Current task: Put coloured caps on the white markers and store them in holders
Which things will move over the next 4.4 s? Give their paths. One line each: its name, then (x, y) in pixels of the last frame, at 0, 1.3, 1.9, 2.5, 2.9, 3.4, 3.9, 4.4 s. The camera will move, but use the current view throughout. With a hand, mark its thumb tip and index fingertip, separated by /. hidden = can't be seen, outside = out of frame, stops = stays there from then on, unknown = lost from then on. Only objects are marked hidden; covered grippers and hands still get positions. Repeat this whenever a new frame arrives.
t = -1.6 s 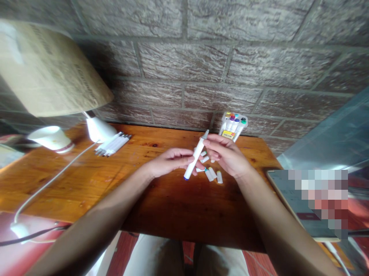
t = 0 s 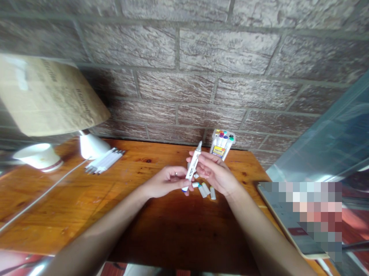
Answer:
white marker with blue cap: (193, 166) (255, 130) (233, 129) (230, 130) (228, 132) hidden hidden hidden
left hand: (193, 184)/(192, 186) (190, 172)/(191, 179) (191, 171)/(191, 179) (190, 170)/(190, 178) (191, 170)/(191, 179) (191, 169)/(191, 179) (191, 170)/(191, 180) (192, 172)/(191, 181)
right hand: (197, 159)/(191, 153) (253, 131)/(257, 131) (235, 136)/(236, 129) (219, 145)/(231, 127) (223, 143)/(224, 133) (224, 143)/(224, 136) (229, 142)/(232, 136) (222, 145)/(232, 133)

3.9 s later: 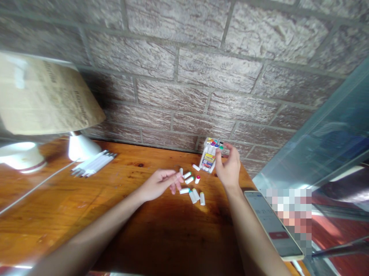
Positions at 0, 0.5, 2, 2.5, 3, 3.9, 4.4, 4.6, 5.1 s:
left hand: (183, 175)/(182, 185) (184, 178)/(182, 187) (173, 169)/(159, 178) (174, 171)/(161, 180) (173, 171)/(161, 180) (173, 172)/(161, 180) (174, 172)/(162, 180) (173, 171)/(161, 180) (144, 162)/(139, 163)
right hand: (219, 151)/(222, 145) (213, 153)/(222, 142) (227, 147)/(223, 146) (224, 149)/(220, 143) (235, 147)/(225, 146) (186, 165)/(188, 180) (190, 163)/(194, 180) (193, 160)/(200, 178) (194, 160)/(200, 177)

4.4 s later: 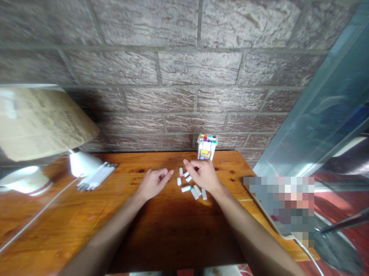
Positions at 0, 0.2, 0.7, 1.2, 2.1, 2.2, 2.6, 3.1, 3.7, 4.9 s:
white dual-tip marker: hidden hidden hidden hidden (171, 179) (172, 179) (175, 186) (174, 188) (172, 189) (179, 179)
left hand: (173, 172)/(163, 182) (172, 172)/(162, 182) (145, 168)/(140, 169) (130, 172)/(129, 171) (172, 175)/(175, 167) (172, 177)/(175, 168) (174, 183)/(169, 175) (174, 183)/(168, 176) (172, 191)/(164, 181) (180, 184)/(185, 180)
right hand: (185, 161)/(192, 177) (188, 159)/(198, 174) (190, 159)/(198, 174) (190, 159)/(199, 173) (170, 174)/(170, 170) (171, 174)/(170, 169) (173, 179)/(168, 173) (172, 178)/(166, 176) (171, 192)/(167, 184) (181, 168)/(173, 168)

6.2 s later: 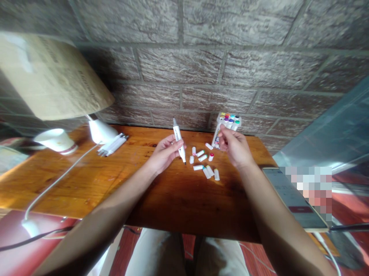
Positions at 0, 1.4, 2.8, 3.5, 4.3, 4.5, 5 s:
white dual-tip marker: (179, 141) (170, 133) (166, 127) (192, 155) (189, 155) (186, 155) (184, 158)
white marker cap: (191, 159) (199, 142) (199, 137) (207, 135) (201, 142) (198, 143) (197, 144)
left hand: (184, 143)/(182, 143) (173, 134)/(174, 129) (171, 130)/(176, 127) (196, 161)/(195, 165) (197, 160)/(194, 160) (196, 158)/(195, 160) (196, 157)/(193, 164)
right hand: (219, 125)/(219, 138) (200, 146)/(199, 138) (200, 140)/(199, 137) (210, 134)/(206, 128) (199, 144)/(197, 137) (197, 145)/(195, 138) (194, 146)/(194, 140)

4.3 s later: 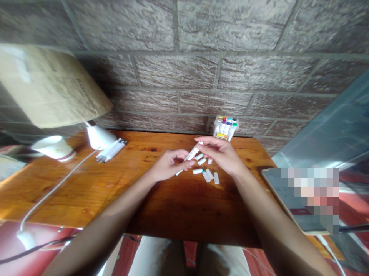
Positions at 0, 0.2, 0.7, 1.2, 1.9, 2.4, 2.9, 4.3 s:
white dual-tip marker: (187, 159) (185, 160) (183, 163) (183, 165) (184, 162) (184, 157) (173, 146) (174, 147)
white marker cap: (199, 146) (196, 147) (194, 148) (195, 147) (195, 147) (198, 144) (185, 161) (183, 168)
left hand: (195, 164)/(193, 164) (195, 162)/(194, 164) (195, 161)/(191, 168) (192, 156)/(193, 163) (193, 160)/(192, 160) (192, 160)/(192, 154) (175, 139)/(178, 137) (175, 137)/(178, 136)
right hand: (197, 148)/(194, 141) (195, 150)/(193, 142) (192, 151)/(192, 144) (193, 149)/(191, 143) (193, 152)/(191, 143) (198, 149)/(198, 139) (186, 163)/(183, 161) (208, 163)/(203, 160)

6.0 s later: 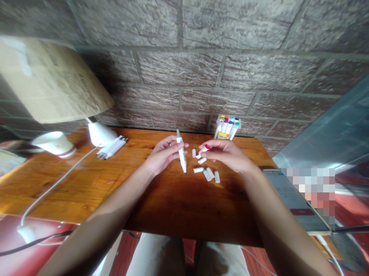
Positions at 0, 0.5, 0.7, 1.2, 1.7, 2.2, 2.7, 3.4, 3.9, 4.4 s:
white dual-tip marker: (182, 151) (181, 150) (181, 151) (185, 157) (189, 162) (184, 155) (187, 165) (189, 156) (188, 163) (187, 153)
red-topped marker cap: (205, 149) (194, 166) (194, 166) (193, 165) (199, 154) (215, 135) (206, 138) (199, 146) (201, 147) (191, 141)
left hand: (184, 145)/(182, 143) (184, 144)/(180, 143) (185, 146)/(179, 144) (193, 157)/(184, 152) (197, 166)/(189, 158) (189, 151)/(189, 147) (196, 162)/(198, 163) (197, 160)/(198, 155) (200, 161)/(202, 157) (192, 154)/(193, 145)
right hand: (202, 156)/(199, 151) (194, 174)/(187, 166) (194, 174)/(186, 166) (193, 172)/(188, 167) (197, 159)/(193, 152) (214, 137)/(213, 130) (206, 140)/(204, 133) (198, 149)/(198, 144) (196, 151)/(200, 145) (194, 155)/(193, 138)

